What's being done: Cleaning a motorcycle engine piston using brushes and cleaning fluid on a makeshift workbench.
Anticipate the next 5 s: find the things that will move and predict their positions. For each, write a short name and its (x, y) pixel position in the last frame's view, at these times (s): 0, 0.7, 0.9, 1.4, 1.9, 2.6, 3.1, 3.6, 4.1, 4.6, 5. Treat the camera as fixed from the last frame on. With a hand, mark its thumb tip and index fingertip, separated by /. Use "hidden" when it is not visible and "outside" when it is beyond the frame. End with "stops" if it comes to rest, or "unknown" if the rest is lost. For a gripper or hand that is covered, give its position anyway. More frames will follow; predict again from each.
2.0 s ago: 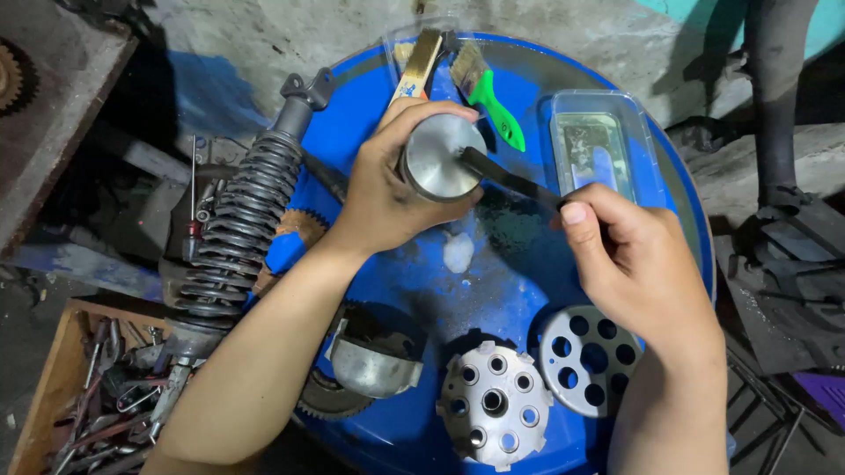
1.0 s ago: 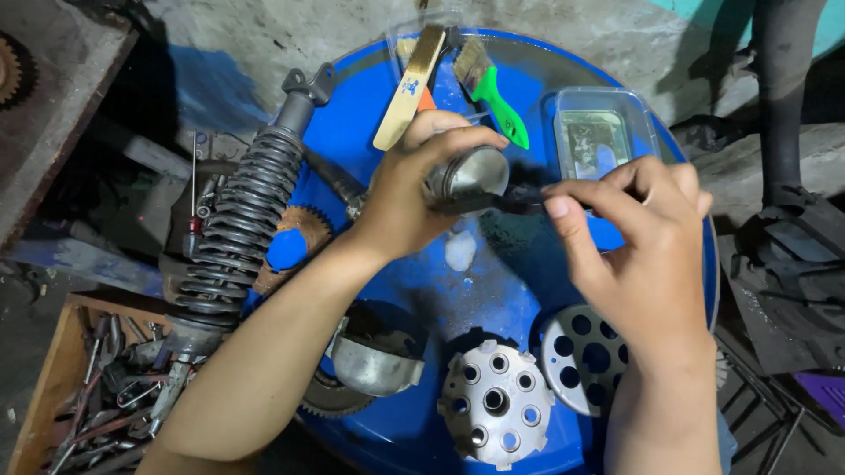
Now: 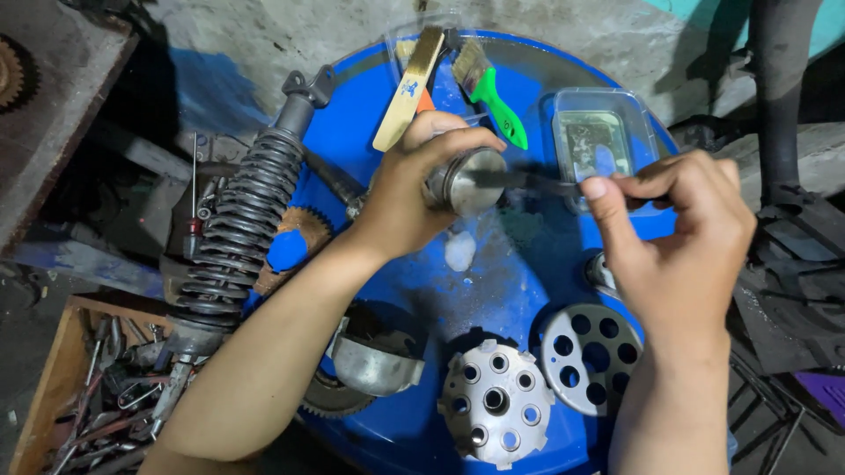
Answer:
thin black cleaning brush: (565, 189) (568, 193) (532, 216) (545, 210) (557, 204) (534, 211) (573, 183) (559, 200) (529, 220) (556, 198) (525, 221)
left hand: (487, 194)/(497, 150) (489, 198)/(494, 144) (494, 204)/(495, 149) (486, 194)/(488, 138) (487, 197)/(492, 143) (495, 206)/(498, 155) (479, 206)/(499, 160) (491, 206)/(497, 155) (495, 202)/(493, 151) (489, 210)/(496, 154) (485, 216)/(498, 157)
right hand: (589, 175)/(628, 204) (591, 180)/(633, 208) (550, 206)/(601, 230) (560, 199)/(613, 221) (574, 193)/(625, 211) (546, 209)/(594, 220) (607, 173)/(642, 201) (578, 192)/(621, 217) (546, 215)/(592, 230) (577, 189)/(621, 213) (540, 218)/(589, 236)

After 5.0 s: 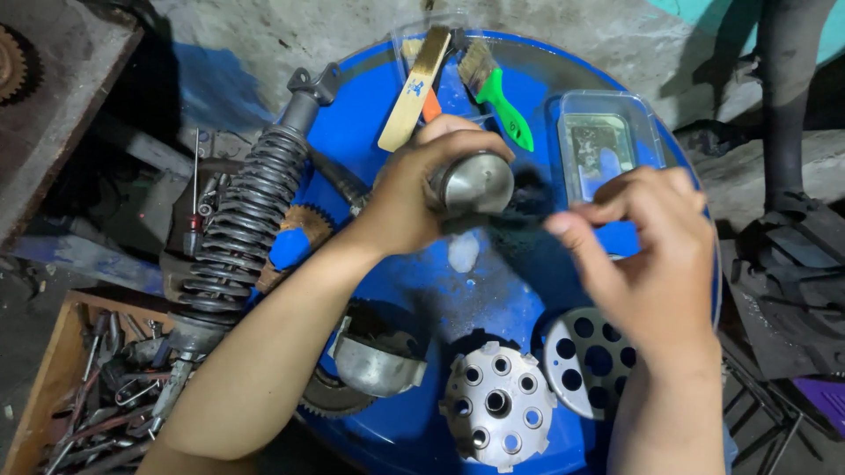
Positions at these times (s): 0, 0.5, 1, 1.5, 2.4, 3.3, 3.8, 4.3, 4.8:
thin black cleaning brush: (532, 223) (577, 192) (574, 195) (549, 207) (545, 207) (548, 221) (564, 208) (555, 206) (537, 211)
left hand: (491, 217)/(506, 158) (498, 207)/(506, 155) (496, 204)/(504, 154) (497, 211)/(504, 161) (495, 208)/(511, 168) (497, 205)/(497, 151) (497, 209)/(494, 144) (490, 201)/(496, 147) (499, 211)/(506, 164)
right hand: (547, 220)/(596, 239) (604, 183)/(641, 205) (601, 184)/(640, 212) (570, 203)/(614, 225) (567, 201)/(608, 232) (567, 214)/(613, 234) (582, 206)/(627, 227) (576, 199)/(620, 221) (560, 209)/(602, 235)

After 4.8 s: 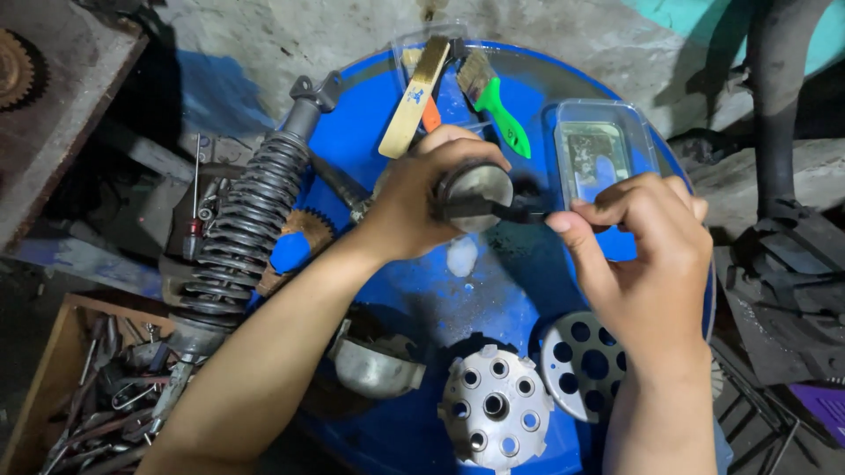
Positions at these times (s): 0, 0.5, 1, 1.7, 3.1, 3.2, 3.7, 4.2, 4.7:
thin black cleaning brush: (532, 215) (540, 210) (568, 195) (533, 215) (568, 195) (539, 212) (546, 203) (525, 218) (518, 225)
right hand: (554, 214)/(596, 238) (559, 208)/(600, 231) (590, 190)/(625, 213) (550, 212)/(596, 237) (594, 188)/(624, 216) (558, 211)/(602, 234) (566, 201)/(604, 227) (543, 216)/(584, 244) (537, 220)/(581, 247)

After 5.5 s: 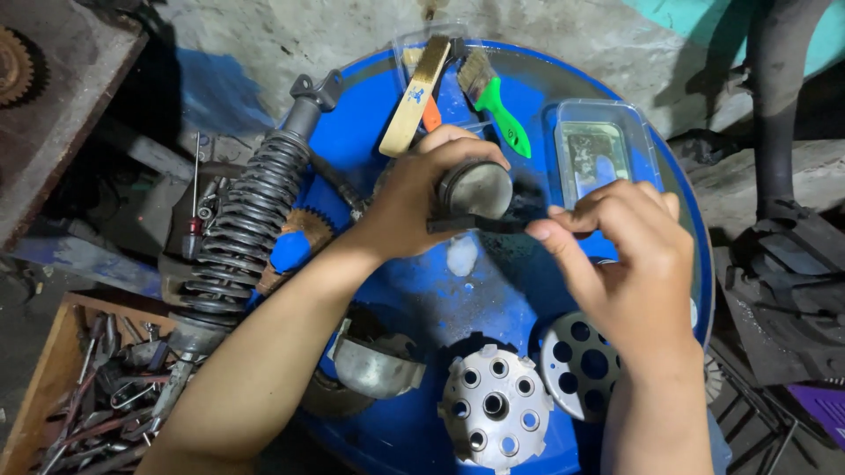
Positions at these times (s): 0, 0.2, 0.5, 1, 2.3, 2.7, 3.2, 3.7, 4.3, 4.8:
silver metal engine piston: (475, 193) (474, 190) (473, 190) (471, 185) (467, 178) (466, 175) (468, 171) (466, 169) (467, 173) (478, 178)
thin black cleaning brush: (516, 227) (561, 189) (534, 214) (540, 206) (562, 194) (559, 205) (562, 207) (549, 212) (555, 202) (560, 203)
left hand: (492, 213)/(503, 169) (490, 207)/(499, 163) (494, 208)/(498, 163) (489, 206)/(496, 155) (488, 195)/(493, 144) (481, 197)/(489, 142) (491, 210)/(472, 133) (501, 215)/(479, 138) (500, 209)/(487, 141) (513, 211)/(502, 148)
right hand: (532, 226)/(578, 246) (584, 187)/(618, 212) (551, 222)/(597, 241) (561, 208)/(595, 229) (580, 195)/(619, 216) (577, 208)/(613, 225) (585, 204)/(613, 212) (568, 205)/(597, 222) (580, 192)/(610, 222) (584, 204)/(607, 219)

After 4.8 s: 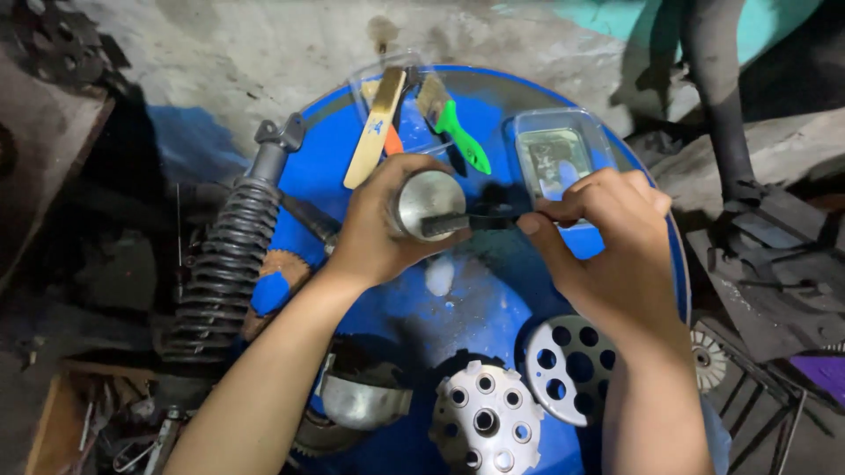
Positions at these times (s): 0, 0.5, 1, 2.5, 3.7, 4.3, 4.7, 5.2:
silver metal engine piston: (429, 205) (448, 214) (450, 218) (457, 217) (468, 214) (459, 207) stops
thin black cleaning brush: (507, 220) (521, 233) (512, 243) (520, 245) (492, 197) (531, 185) (543, 184) (516, 204)
left hand: (467, 231)/(448, 174) (475, 248)/(432, 184) (473, 257)/(459, 187) (478, 262)/(474, 190) (474, 241)/(486, 190) (473, 232)/(475, 184) stops
right hand: (529, 219)/(551, 231) (538, 232)/(561, 240) (527, 242)/(546, 248) (539, 239)/(574, 258) (511, 189)/(550, 200) (545, 163)/(589, 193) (556, 161)/(600, 188) (523, 189)/(559, 206)

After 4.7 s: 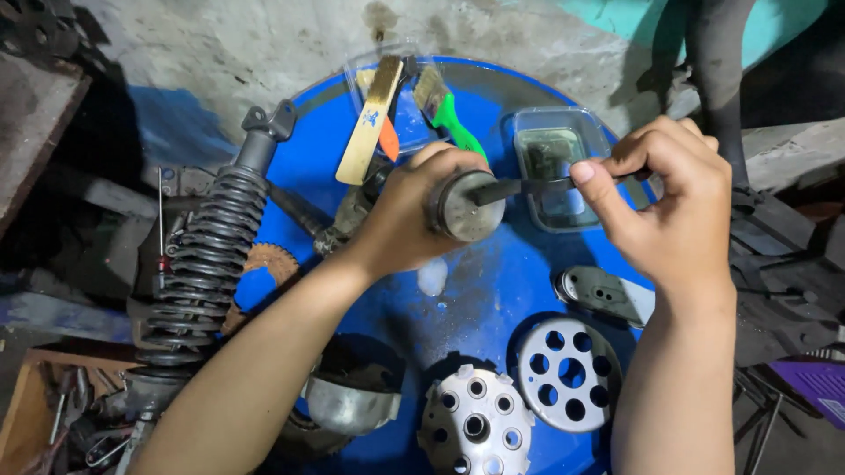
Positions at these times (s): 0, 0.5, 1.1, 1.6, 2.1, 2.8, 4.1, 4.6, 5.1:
thin black cleaning brush: (561, 183) (532, 205) (552, 193) (553, 195) (556, 199) (574, 204) (529, 206) (559, 186) (523, 212)
left hand: (482, 226)/(487, 181) (483, 231)/(490, 178) (484, 233)/(492, 181) (486, 241)/(494, 182) (487, 241)/(492, 182) (485, 235)/(484, 176) (480, 237)/(488, 180) (478, 243)/(489, 185) (476, 245)/(489, 192)
right hand: (576, 159)/(622, 189) (540, 189)/(578, 208) (563, 175)/(607, 197) (563, 182)/(607, 200) (565, 182)/(602, 199) (583, 192)/(616, 199) (532, 197)/(579, 217) (571, 170)/(622, 196) (531, 201)/(555, 219)

